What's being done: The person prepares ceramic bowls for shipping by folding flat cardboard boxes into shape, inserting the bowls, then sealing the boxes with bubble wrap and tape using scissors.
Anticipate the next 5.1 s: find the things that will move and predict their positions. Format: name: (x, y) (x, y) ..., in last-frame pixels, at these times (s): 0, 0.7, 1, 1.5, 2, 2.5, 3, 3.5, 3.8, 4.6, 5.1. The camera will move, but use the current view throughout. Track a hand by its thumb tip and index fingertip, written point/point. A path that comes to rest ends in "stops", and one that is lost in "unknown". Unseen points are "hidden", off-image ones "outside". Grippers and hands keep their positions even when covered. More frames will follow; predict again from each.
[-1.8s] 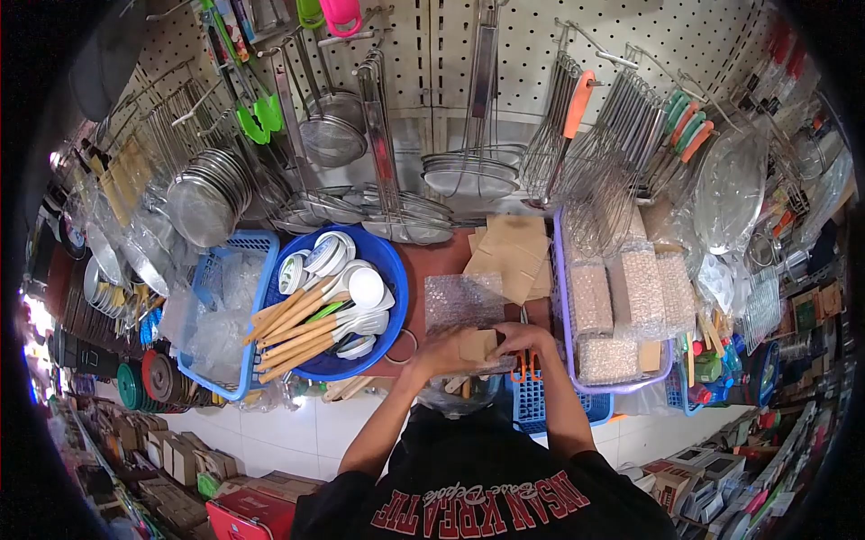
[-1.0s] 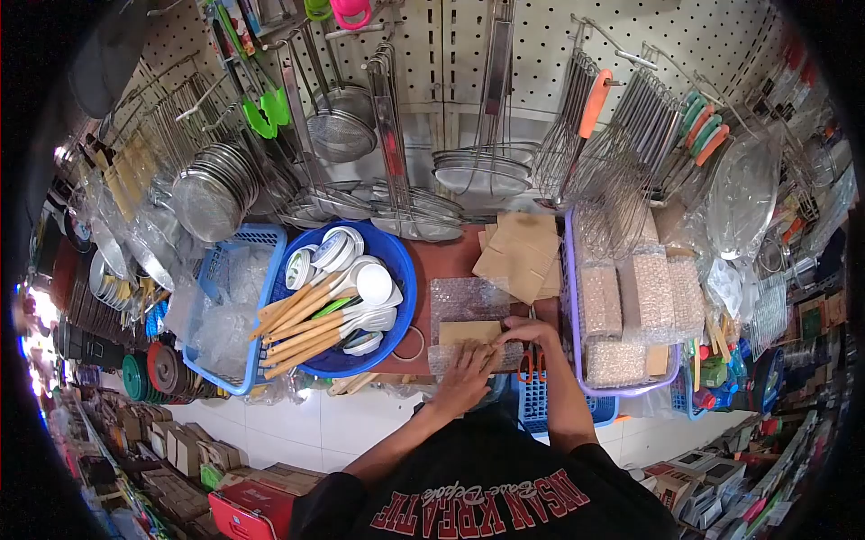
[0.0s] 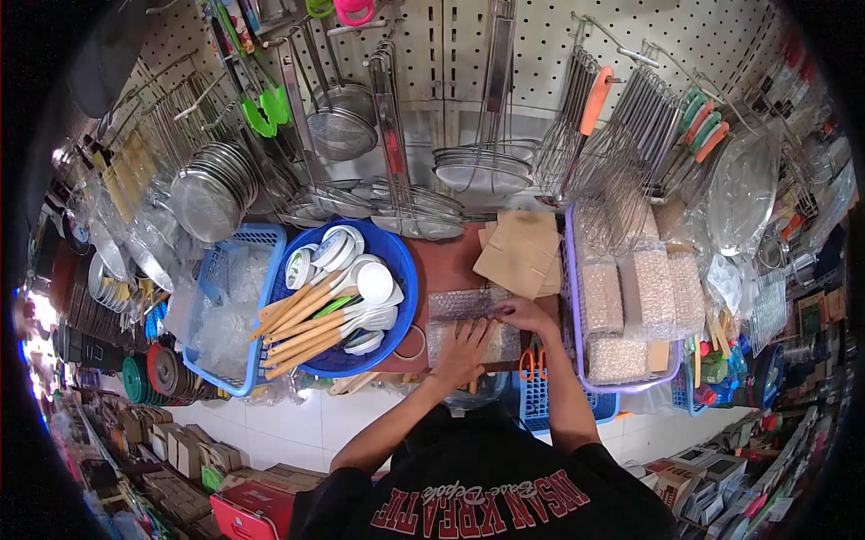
small closed cardboard box: (469, 339) (468, 339) (469, 340) (469, 340) (469, 342) (469, 343) (466, 345) (461, 346) (463, 337) (512, 358) (562, 366)
bubble wrap sheet: (472, 329) (471, 335) (473, 337) (473, 339) (472, 341) (471, 343) (466, 345) (460, 347) (465, 342) (511, 365) (561, 372)
left hand: (483, 367)/(492, 321) (481, 356)/(488, 320) (483, 354)/(486, 323) (485, 359)/(484, 324) (485, 356)/(484, 326) (478, 349)/(488, 324) (486, 364)/(494, 314) (482, 369)/(491, 328) (458, 375)/(431, 344) (504, 392)/(497, 361) (552, 405)/(543, 368)
right hand: (493, 319)/(493, 310) (477, 310)/(473, 306) (478, 314)/(474, 310) (483, 317)/(476, 312) (483, 322)/(480, 316) (490, 345)/(486, 317) (484, 363)/(480, 324) (480, 365)/(488, 318) (475, 351)/(493, 338) (528, 396)/(538, 365) (572, 416)/(583, 373)

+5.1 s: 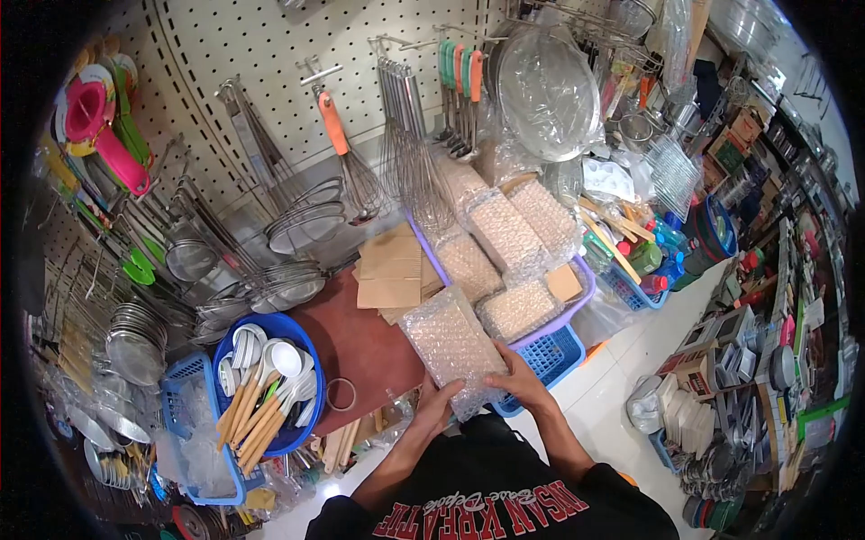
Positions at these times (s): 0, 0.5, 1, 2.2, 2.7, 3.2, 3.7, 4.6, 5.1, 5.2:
small closed cardboard box: (451, 346) (465, 337) (481, 336) (516, 301) (515, 300) (513, 301) (514, 301) (521, 299) (532, 294) (532, 294)
bubble wrap sheet: (454, 351) (467, 342) (485, 338) (517, 301) (515, 300) (514, 301) (515, 300) (523, 299) (534, 293) (534, 293)
left hand: (463, 382)/(444, 355) (485, 373)/(468, 347) (500, 370)/(485, 345) (500, 316)/(479, 305) (500, 312)/(475, 299) (499, 311)/(475, 299) (498, 312)/(476, 299) (455, 319)/(444, 308) (411, 334)/(414, 327) (405, 337)/(411, 330)
right hand: (478, 383)/(478, 341) (504, 370)/(498, 331) (528, 362)/(524, 318) (546, 272)/(542, 271) (545, 272)/(549, 272) (546, 279)/(549, 268) (547, 280)/(560, 266) (544, 296)/(549, 287) (412, 333)/(412, 322) (409, 328)/(411, 316)

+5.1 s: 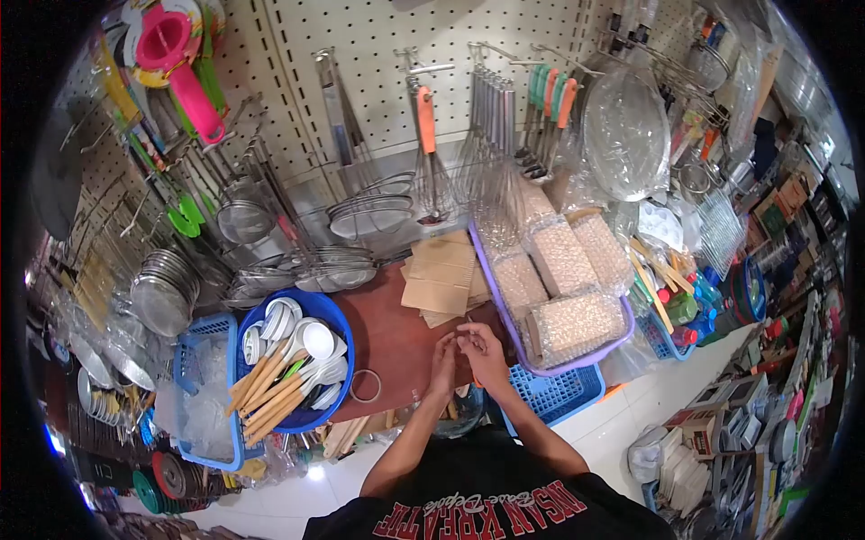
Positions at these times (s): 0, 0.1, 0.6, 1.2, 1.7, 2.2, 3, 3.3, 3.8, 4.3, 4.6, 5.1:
foldable brown cardboard box: (439, 277) (439, 277) (438, 274) (420, 314) (425, 342) (432, 354) (430, 349) (429, 351) (427, 359) stops
left hand: (452, 341)/(455, 335) (445, 343)/(451, 337) (431, 350)/(438, 343) (419, 343)/(424, 338) (413, 372)/(412, 364) (405, 382)/(399, 367) (407, 374)/(376, 349) (402, 372)/(381, 349) (393, 371)/(394, 350) (404, 371)/(398, 347) (406, 370)/(394, 350) (406, 369)/(393, 355)
right hand: (457, 341)/(459, 331) (453, 335)/(456, 324) (454, 314)/(455, 305) (435, 355)/(436, 347) (457, 362)/(471, 342) (449, 363)/(467, 327) (441, 368)/(462, 336) (447, 372)/(464, 346) (444, 382)/(460, 345) (444, 383)/(451, 348) (452, 369)/(452, 350) (450, 364)/(455, 344)

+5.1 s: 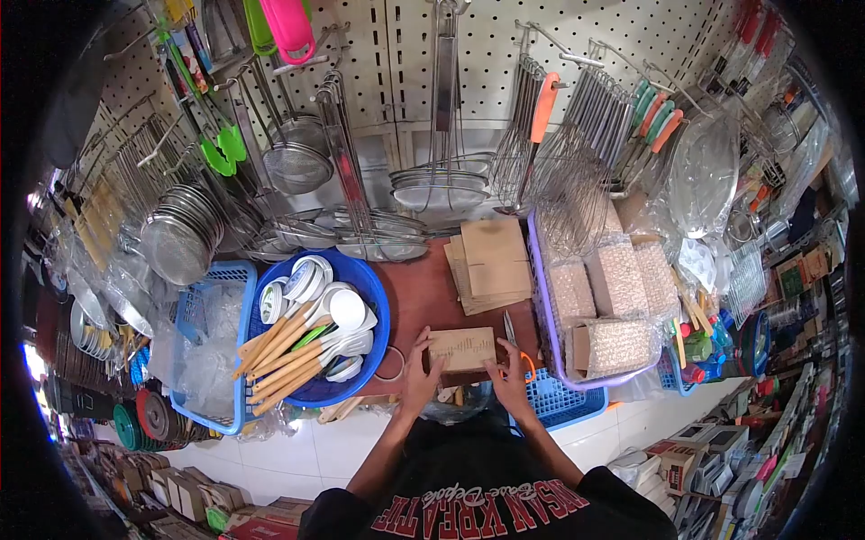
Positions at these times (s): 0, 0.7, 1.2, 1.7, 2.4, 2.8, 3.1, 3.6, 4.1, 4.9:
clear tape roll: (389, 364) (389, 364) (390, 366) (416, 380) (457, 403) (470, 400) (477, 399) (478, 391) (475, 383) (461, 410)
left hand: (441, 359)/(431, 341) (438, 359)/(434, 335) (403, 379)/(397, 367) (426, 394)/(420, 386) (473, 430)/(466, 417) (485, 426)/(478, 417) (490, 426)/(484, 416) (491, 417)/(485, 407) (490, 404)/(485, 393) (475, 430)/(471, 419)
right hand: (489, 362)/(496, 341) (488, 365)/(489, 344) (487, 364)/(488, 344) (487, 366)/(490, 343) (474, 425)/(464, 403) (486, 422)/(478, 407) (493, 419)/(489, 402) (501, 409)/(503, 394) (499, 390)/(502, 379) (485, 411)/(487, 404)

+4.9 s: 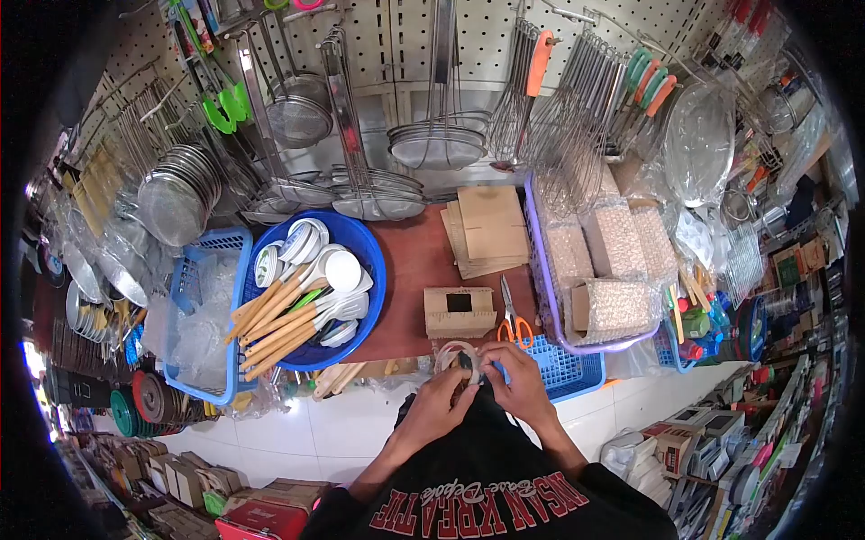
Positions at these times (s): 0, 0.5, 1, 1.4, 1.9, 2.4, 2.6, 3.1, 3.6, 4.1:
clear tape roll: (458, 364) (444, 368) (434, 369) (444, 370) (440, 368) (441, 368) (440, 368) (443, 377) (434, 378) (421, 371)
orange-handled scissors: (512, 317) (512, 317) (512, 317) (512, 317) (512, 317) (512, 317) (512, 317) (512, 317) (509, 318) (505, 340)
left hand: (473, 388)/(469, 376) (458, 394)/(453, 385) (435, 387)/(436, 358) (449, 378)/(450, 346) (447, 370)/(445, 343) (450, 370)/(447, 342) (450, 371)/(450, 346) (451, 374)/(454, 358) (449, 374)/(452, 371) (434, 364)/(438, 362)
right hand: (484, 367)/(486, 359) (468, 376)/(469, 369) (458, 364)/(461, 360) (464, 363)/(466, 360) (456, 363)/(457, 359) (457, 368)/(458, 363) (457, 370)/(457, 366) (456, 377)/(453, 371) (506, 336)/(513, 328) (499, 362)/(509, 340)

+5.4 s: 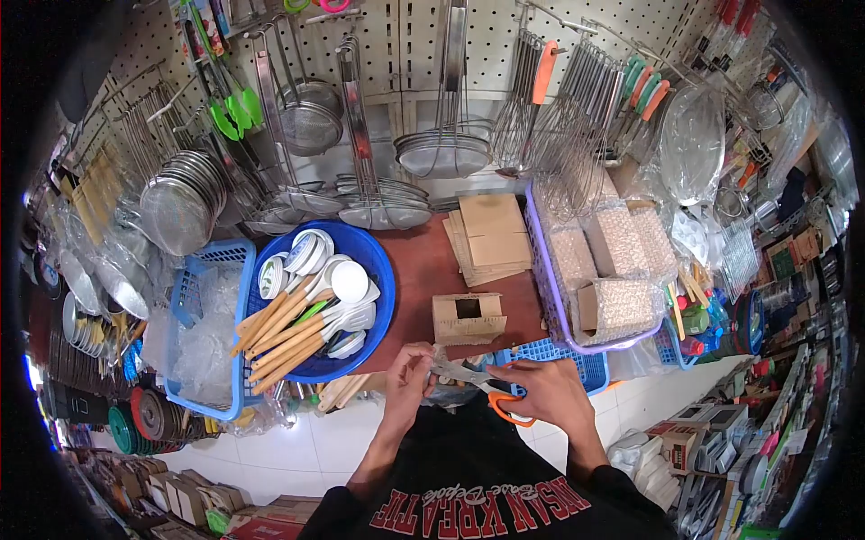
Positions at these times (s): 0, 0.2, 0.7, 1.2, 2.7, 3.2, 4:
clear tape roll: (427, 370) (429, 370) (422, 358) (396, 344) (404, 336) stops
orange-handled scissors: (484, 386) (483, 385) (506, 354) (522, 342) (517, 296) stops
strip of clear tape: (441, 359) (442, 361) (442, 361) (438, 360) (475, 368) (469, 353) (462, 321)
left hand: (428, 357)/(431, 355) (434, 360)/(435, 359) (439, 366)/(420, 332) (436, 362)/(420, 323) (478, 376)/(447, 324) (466, 359)/(445, 316) (444, 323)/(442, 308)
right hand: (501, 401)/(494, 369) (497, 400)/(489, 371) (519, 377)/(517, 351) (517, 359)/(527, 343) (488, 364)/(484, 352) (483, 354)/(484, 346) (479, 323)/(480, 319)

